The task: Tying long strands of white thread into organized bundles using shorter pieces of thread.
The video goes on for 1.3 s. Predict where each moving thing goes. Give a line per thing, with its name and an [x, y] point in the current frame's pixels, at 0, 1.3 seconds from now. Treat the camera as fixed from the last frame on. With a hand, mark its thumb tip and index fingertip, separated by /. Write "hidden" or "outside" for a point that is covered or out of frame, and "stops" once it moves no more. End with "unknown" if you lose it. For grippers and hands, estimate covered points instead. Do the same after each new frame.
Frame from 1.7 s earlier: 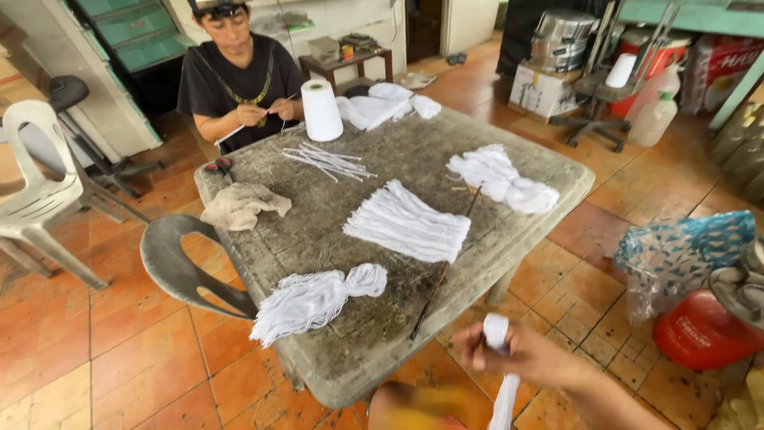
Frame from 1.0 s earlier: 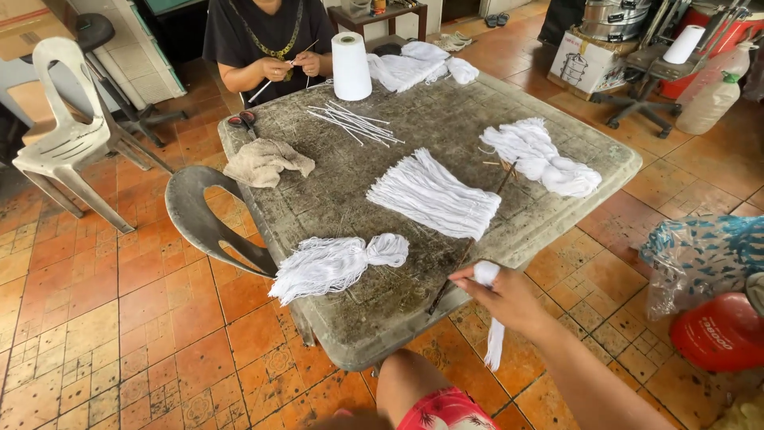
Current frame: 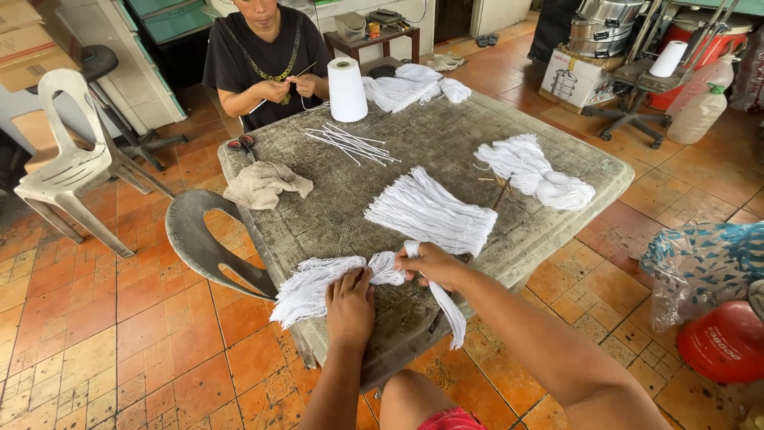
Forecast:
folded hank of white thread: [437, 290] [472, 303]
left hand: [371, 288]/[368, 270] [386, 294]/[385, 300]
right hand: [399, 265]/[399, 265] [462, 262]/[459, 262]

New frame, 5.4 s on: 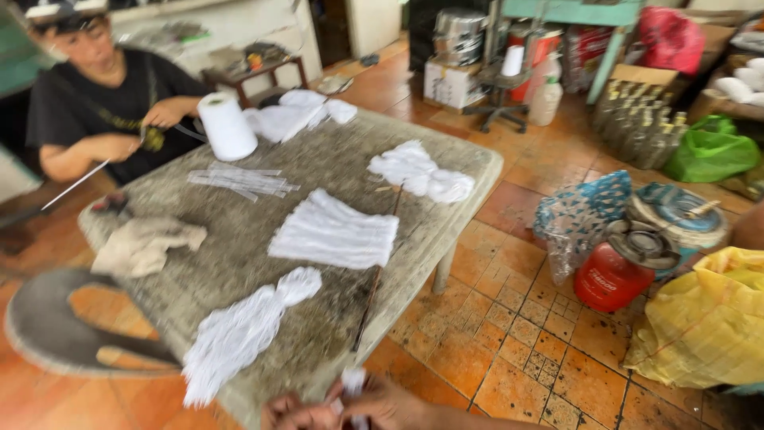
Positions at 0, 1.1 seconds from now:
folded hank of white thread: [353, 385] [417, 347]
left hand: [319, 406]/[323, 403] [373, 375]/[373, 376]
right hand: [331, 405]/[334, 395] [406, 339]/[401, 344]

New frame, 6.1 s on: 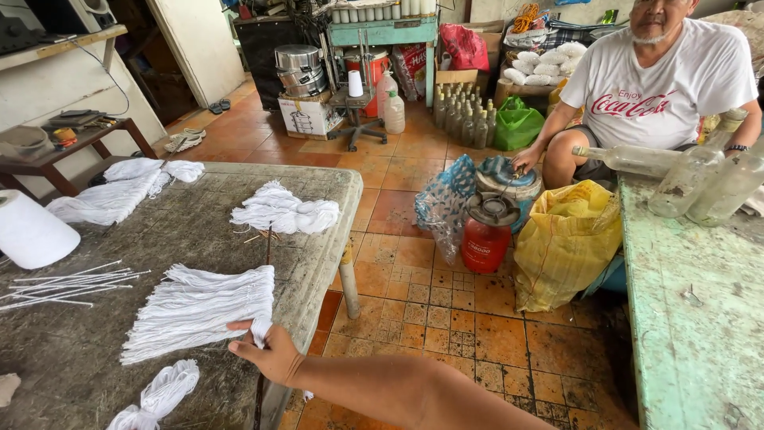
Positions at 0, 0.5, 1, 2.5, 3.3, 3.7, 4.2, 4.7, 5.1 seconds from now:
folded hank of white thread: [263, 337] [267, 342] [271, 349] [187, 369] [331, 281] [333, 368] [302, 343] [304, 337] [293, 326]
single white thread strand: hidden hidden hidden hidden [269, 301] [245, 390] [214, 389] [210, 421] [216, 405]
right hand: [229, 342]/[224, 334] [235, 333]/[224, 329] [237, 344]/[225, 341] [183, 394]/[191, 393] [305, 256]/[303, 256] [265, 381]/[262, 383] [248, 336]/[250, 339] [249, 323]/[251, 322] [247, 324]/[250, 318]

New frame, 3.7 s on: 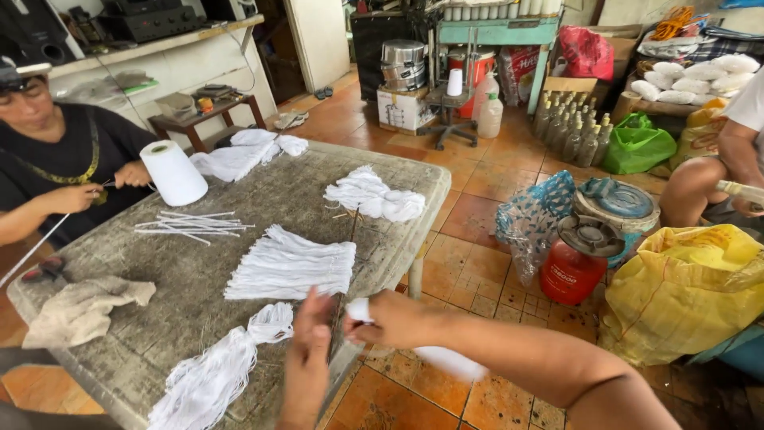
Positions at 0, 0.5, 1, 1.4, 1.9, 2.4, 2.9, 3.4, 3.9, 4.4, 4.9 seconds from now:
folded hank of white thread: [412, 344] [381, 316] [379, 313] [371, 300] [369, 300] [370, 302] [367, 291] [315, 419] outside outside outside
single white thread strand: [334, 340] [303, 335] [293, 362] [298, 350] [292, 353] [292, 356] [279, 353] outside outside outside outside
left hand: [322, 324]/[314, 286] [253, 371]/[266, 377] [211, 413]/[224, 423] [252, 395]/[251, 393] [232, 408]/[230, 408] [227, 427]/[225, 429] outside outside outside outside outside
right hand: [352, 337]/[348, 339] [337, 297]/[337, 300] [335, 288]/[336, 288] [334, 288]/[336, 284] [338, 284]/[334, 279] [339, 287]/[333, 283] [342, 281]/[333, 267] [289, 420]/[276, 408] outside outside outside

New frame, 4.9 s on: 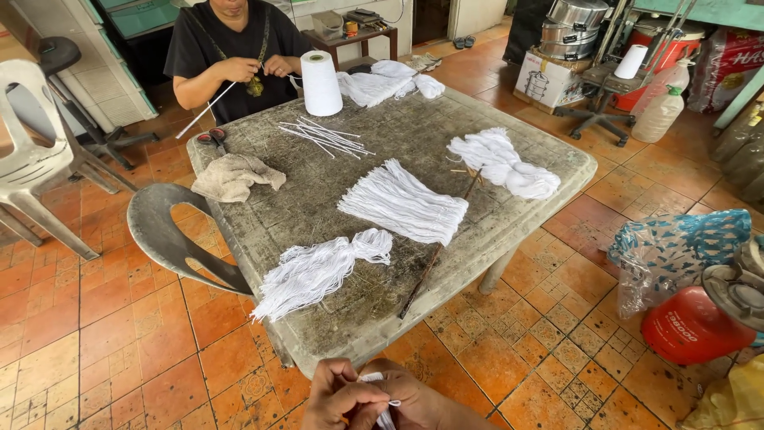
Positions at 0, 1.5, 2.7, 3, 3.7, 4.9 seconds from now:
folded hank of white thread: [380, 400] [398, 388] [435, 275] [432, 274] [427, 266] [468, 263]
single white thread strand: hidden hidden hidden hidden [393, 229] [389, 281]
left hand: [383, 397]/[382, 390] [383, 359]/[386, 355] [339, 276]/[338, 273] [339, 277]/[338, 275] [341, 278]/[339, 276] [340, 302]/[335, 309]
right hand: [365, 384]/[357, 385] [384, 370]/[362, 326] [381, 250]/[381, 248] [382, 248]/[382, 244] [398, 218]/[400, 219] [438, 251]/[438, 251]

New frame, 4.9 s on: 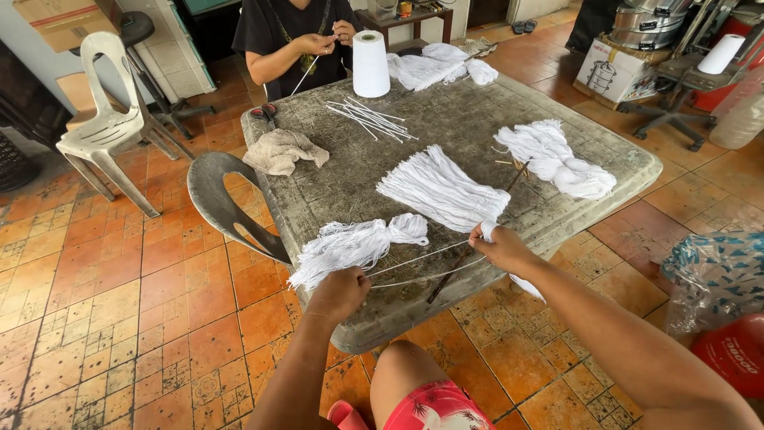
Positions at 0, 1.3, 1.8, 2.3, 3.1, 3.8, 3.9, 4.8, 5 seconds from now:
folded hank of white thread: [504, 258] [506, 262] [521, 239] [458, 228] [454, 259] [465, 276] [468, 283] [462, 320] [510, 263]
single white thread strand: [420, 266] [422, 274] [442, 257] [429, 280] [394, 300] [424, 276] [427, 282] [454, 291] hidden
left hand: [370, 281]/[365, 287] [359, 308]/[353, 317] unknown
right hand: [474, 242]/[474, 243] [474, 239]/[473, 240] [495, 211]/[492, 202] [441, 238]/[420, 214] [418, 269]/[412, 269] [433, 284]/[428, 284] [438, 285]/[431, 282] [441, 351]/[435, 342] [503, 210]/[491, 195]

